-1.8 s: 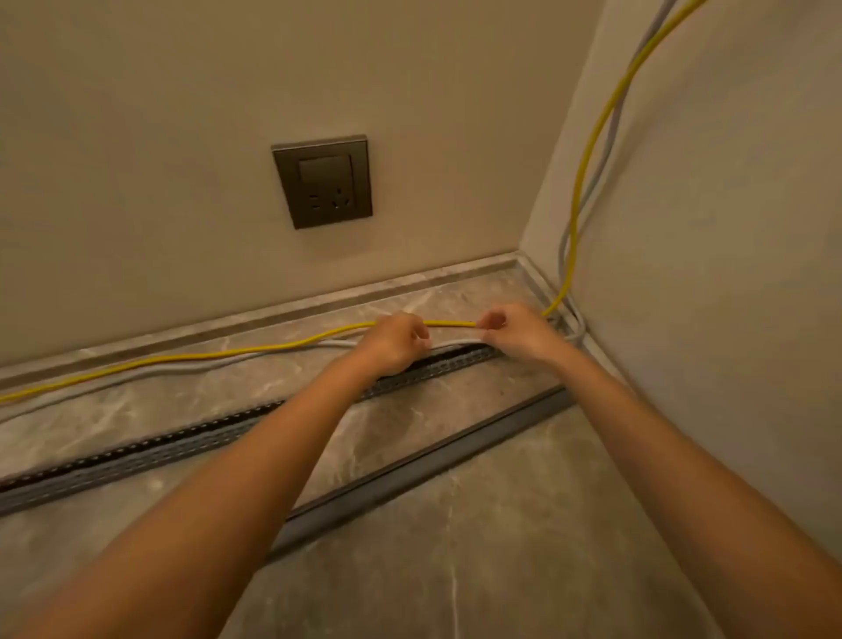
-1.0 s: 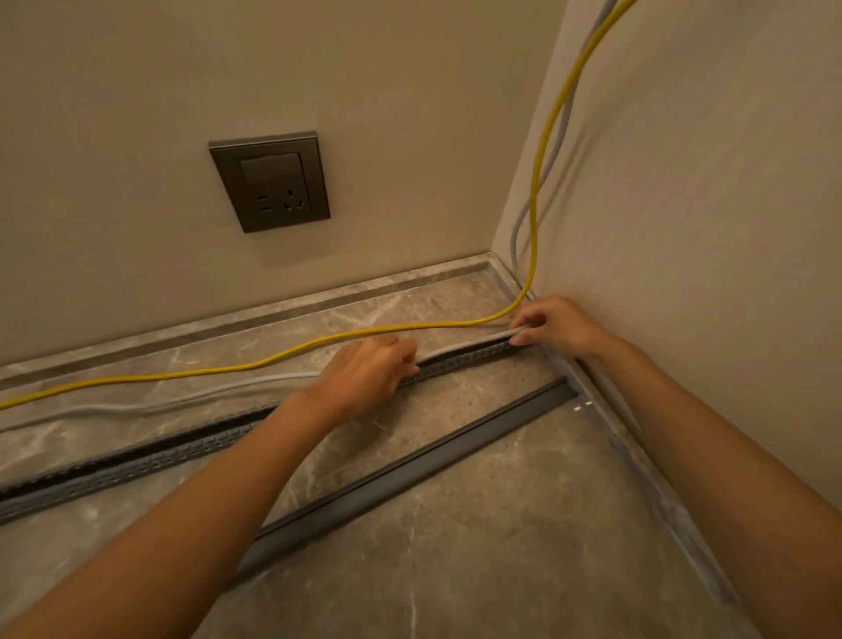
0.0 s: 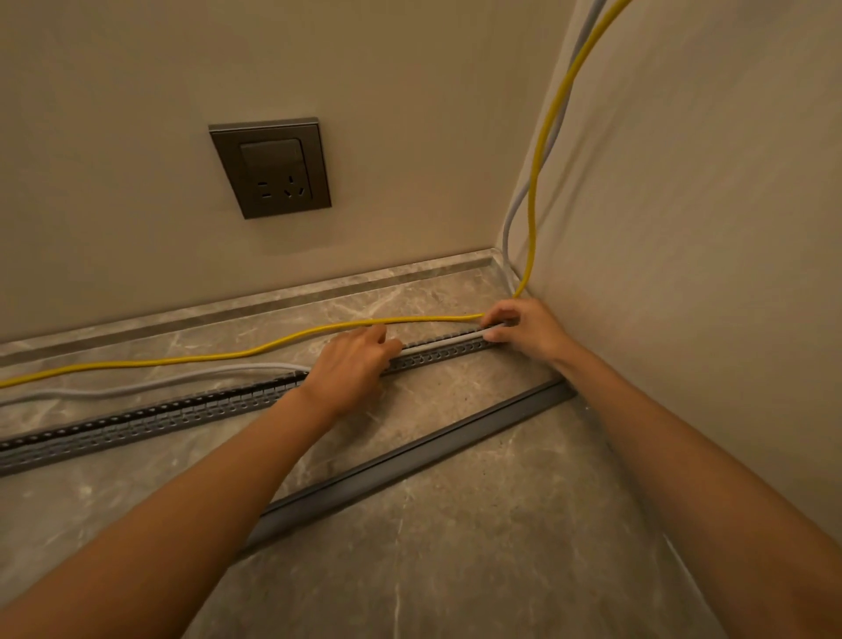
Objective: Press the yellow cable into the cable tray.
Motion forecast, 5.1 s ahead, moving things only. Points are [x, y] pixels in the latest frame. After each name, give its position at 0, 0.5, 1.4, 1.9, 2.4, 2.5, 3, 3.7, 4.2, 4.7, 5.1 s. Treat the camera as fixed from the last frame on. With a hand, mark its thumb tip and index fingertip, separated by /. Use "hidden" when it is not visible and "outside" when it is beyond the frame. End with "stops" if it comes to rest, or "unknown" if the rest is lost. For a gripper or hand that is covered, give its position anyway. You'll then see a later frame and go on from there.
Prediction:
yellow cable: [421, 319] [421, 319] [432, 301] [435, 344] [434, 341] [431, 342] [321, 369] [303, 368] [301, 366] [308, 368] [308, 369]
grey cable: [441, 343] [282, 362] [249, 365] stops
left hand: [352, 403]/[371, 377] [390, 367]/[396, 351] [397, 303]/[387, 300] [384, 348]/[395, 349] [391, 357]/[419, 332] [386, 360]/[409, 338] [306, 386]/[283, 352] [264, 373]/[269, 370] [263, 366]/[265, 364] [272, 367]/[280, 358] [265, 405]/[272, 390]
right hand: [484, 338]/[481, 327] [498, 329]/[497, 329] [521, 271]/[512, 286] [519, 311]/[521, 317] [504, 318]/[523, 321] [510, 320]/[524, 317] [336, 373]/[332, 348] [328, 372]/[316, 356] stops

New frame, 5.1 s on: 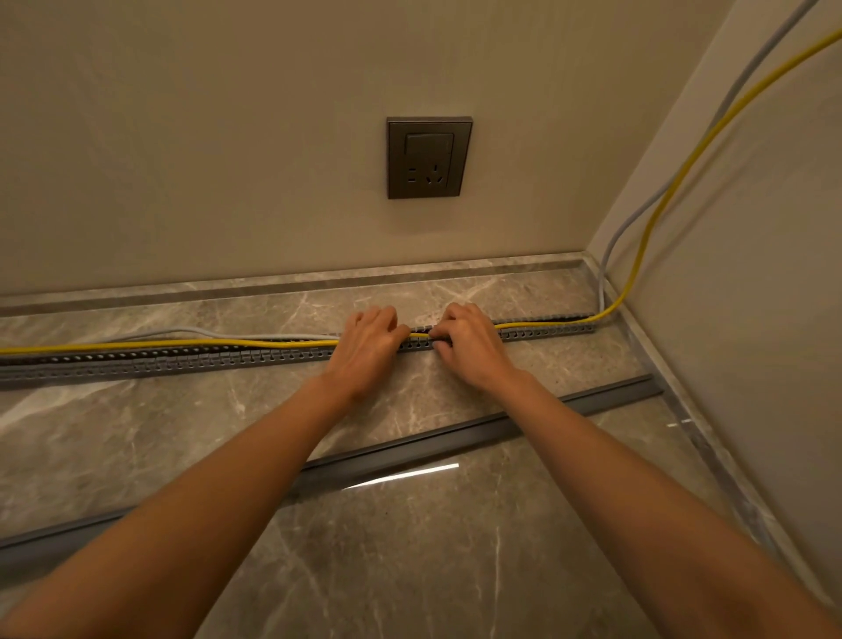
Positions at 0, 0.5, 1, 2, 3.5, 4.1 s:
yellow cable: [418, 336] [421, 334] [429, 335] [468, 329] [282, 346] [216, 351]
grey cable: [283, 335] [283, 335] [283, 335] [283, 335] [283, 335] [197, 345]
left hand: [380, 362]/[387, 350] [370, 389]/[380, 375] [394, 336]/[396, 331] [429, 330]/[435, 302] [241, 322]/[252, 326] [192, 358]/[183, 338]
right hand: [436, 335]/[430, 327] [449, 339]/[438, 328] [459, 347]/[443, 326] [500, 332]/[496, 315] [308, 340]/[314, 323] [236, 352]/[230, 335]

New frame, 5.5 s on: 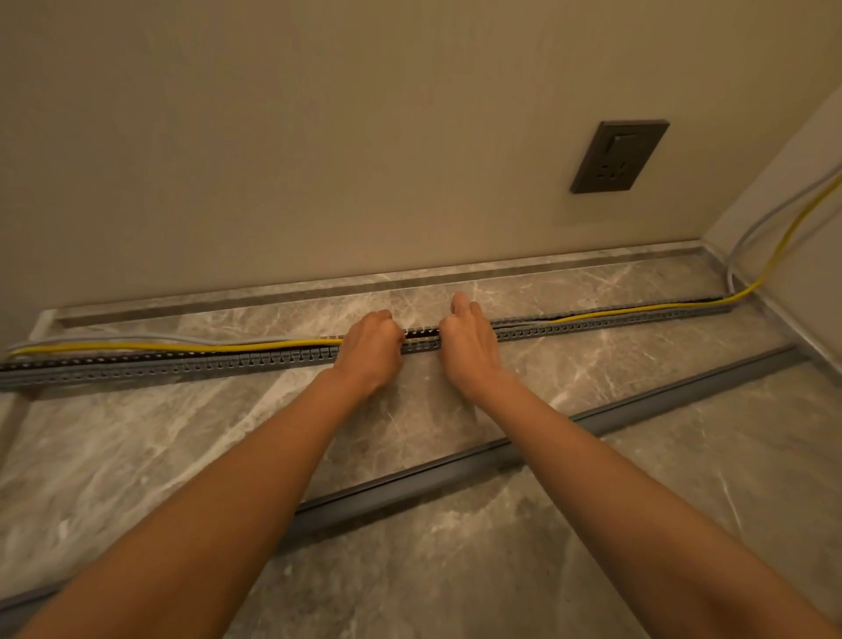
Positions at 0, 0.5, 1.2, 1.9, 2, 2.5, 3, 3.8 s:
yellow cable: [329, 343] [343, 337] [335, 337] [310, 341] [290, 342] [228, 344] [223, 343] [179, 345]
grey cable: [309, 339] [221, 337] [244, 345] [178, 332] [164, 331] [141, 334] [269, 347] [125, 329]
slotted grey cable tray: [418, 343] [418, 343] [418, 343] [346, 346] [337, 345] [402, 344] [409, 343] [393, 340]
left hand: [392, 335]/[396, 335] [329, 340]/[321, 323] [304, 333]/[304, 332] [265, 330]/[279, 315] [248, 333]/[257, 313] [200, 351]/[188, 337] [184, 334]/[191, 335] [136, 333]/[168, 317]
right hand: [457, 331]/[450, 326] [367, 341]/[360, 325] [369, 336]/[361, 324] [351, 344]/[343, 329] [327, 342]/[318, 319] [255, 347]/[252, 331] [254, 347]/[254, 336] [211, 351]/[211, 334]

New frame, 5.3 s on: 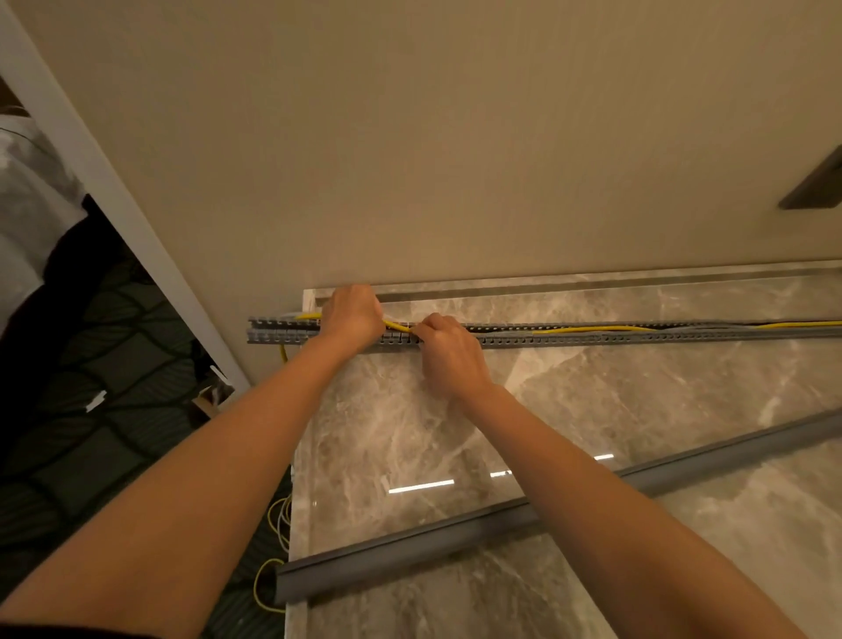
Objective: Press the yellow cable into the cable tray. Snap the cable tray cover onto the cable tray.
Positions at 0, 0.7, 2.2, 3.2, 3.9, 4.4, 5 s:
yellow cable: [399, 327] [436, 323] [438, 324] [330, 316] [506, 329] [518, 330] outside
grey cable: [300, 314] [347, 307] [369, 320] [367, 321] [402, 327] [398, 328] outside
slotted grey cable tray: [526, 339] [544, 335] [555, 335] [552, 334] [585, 334] [581, 333] [588, 335]
left hand: [363, 319]/[372, 317] [262, 281]/[281, 296] [301, 347]/[283, 329] [283, 310]/[295, 305] [327, 331]/[343, 313] [296, 334]/[312, 327] [497, 365]/[499, 352]
right hand: [435, 362]/[423, 351] [337, 330]/[349, 300] [351, 324]/[352, 310] [367, 316]/[364, 309] [413, 346]/[396, 320] [398, 346]/[406, 326] [598, 431]/[578, 402]

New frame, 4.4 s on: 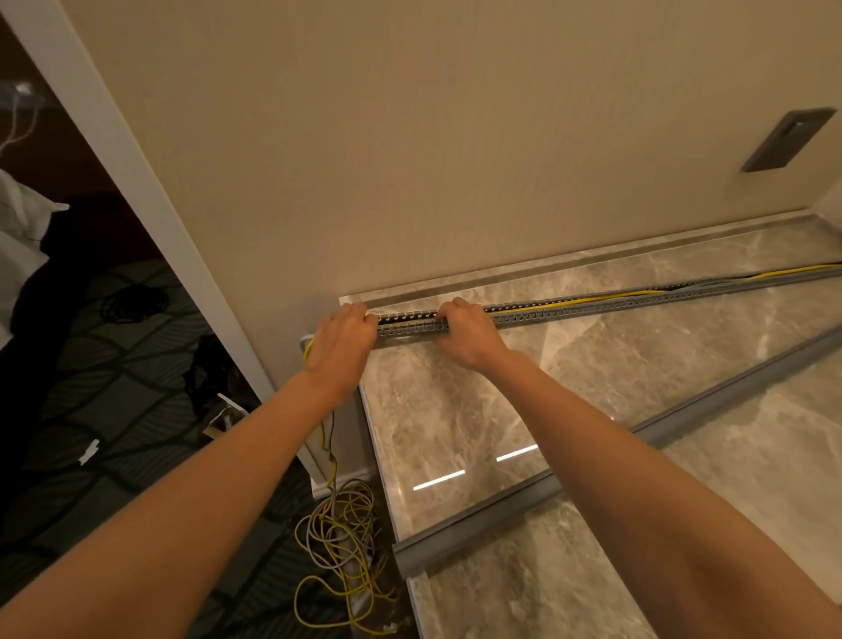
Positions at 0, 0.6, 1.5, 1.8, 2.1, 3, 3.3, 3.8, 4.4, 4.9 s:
yellow cable: [553, 306] outside stops
grey cable: [410, 327] outside stops
slotted grey cable tray: [579, 307] [584, 309] [584, 309] [584, 309] [584, 309] [584, 309] [584, 309] [584, 309] [598, 321] [596, 303]
grey cable tray cover: [651, 433] [651, 433] [780, 337] [712, 299] [704, 276] [777, 281] [785, 277] [771, 275] [782, 271] [783, 273]
left hand: [347, 339]/[359, 330] [542, 339]/[537, 328] [749, 325]/[722, 357] [670, 274]/[633, 299] [654, 265]/[643, 284] [809, 277]/[796, 292] [802, 255]/[781, 264] [780, 257]/[766, 246] outside/[812, 258] [824, 270]/[804, 258]
right hand: [442, 336]/[442, 318] [636, 384]/[611, 363] [809, 351]/[792, 303] [791, 308]/[776, 274] [764, 300]/[755, 276] outside/[834, 276] outside outside outside outside

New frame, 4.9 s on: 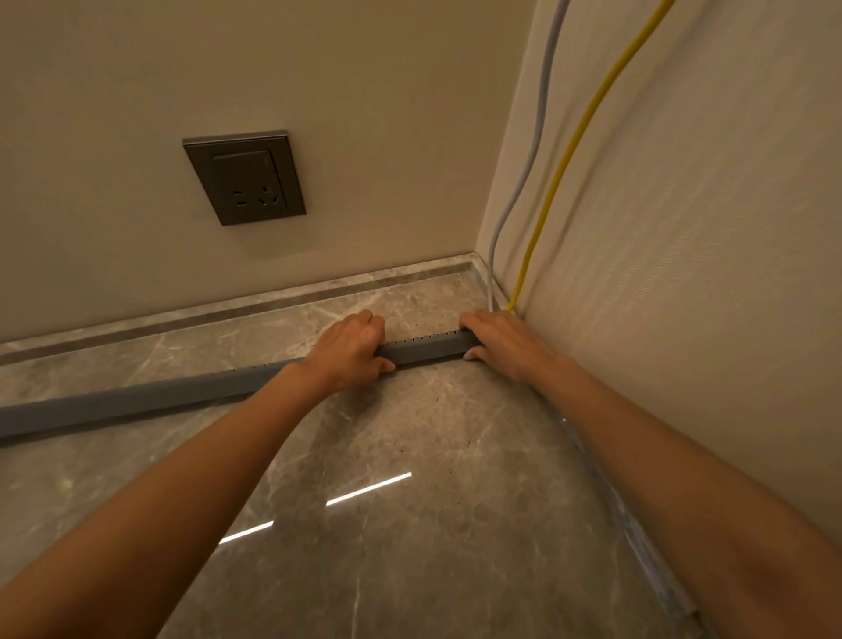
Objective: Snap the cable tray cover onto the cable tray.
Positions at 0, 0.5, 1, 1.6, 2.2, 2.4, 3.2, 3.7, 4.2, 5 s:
slotted grey cable tray: [257, 368] [268, 361] [270, 361] [267, 362] [246, 364] [239, 363] [208, 371] [212, 371] [279, 356] [274, 364]
grey cable tray cover: [243, 382] [255, 380] [257, 381] [262, 381] [235, 386] [217, 385] [156, 399] [180, 396] [256, 382] [213, 394]
left hand: [393, 358]/[378, 338] [408, 347]/[398, 324] [415, 344]/[407, 320] [412, 346]/[405, 333] [374, 358]/[368, 335] [367, 358]/[361, 336] [315, 369]/[310, 346] [317, 364]/[312, 343] [240, 394]/[231, 372] [190, 403]/[183, 379]
right hand: [462, 352]/[463, 329] [456, 342]/[452, 327] [445, 349]/[446, 328] [445, 347]/[446, 329] [419, 347]/[420, 329] [412, 344]/[412, 324] [344, 365]/[348, 343] [350, 363]/[351, 340] [295, 378]/[301, 356] [239, 395]/[253, 367]

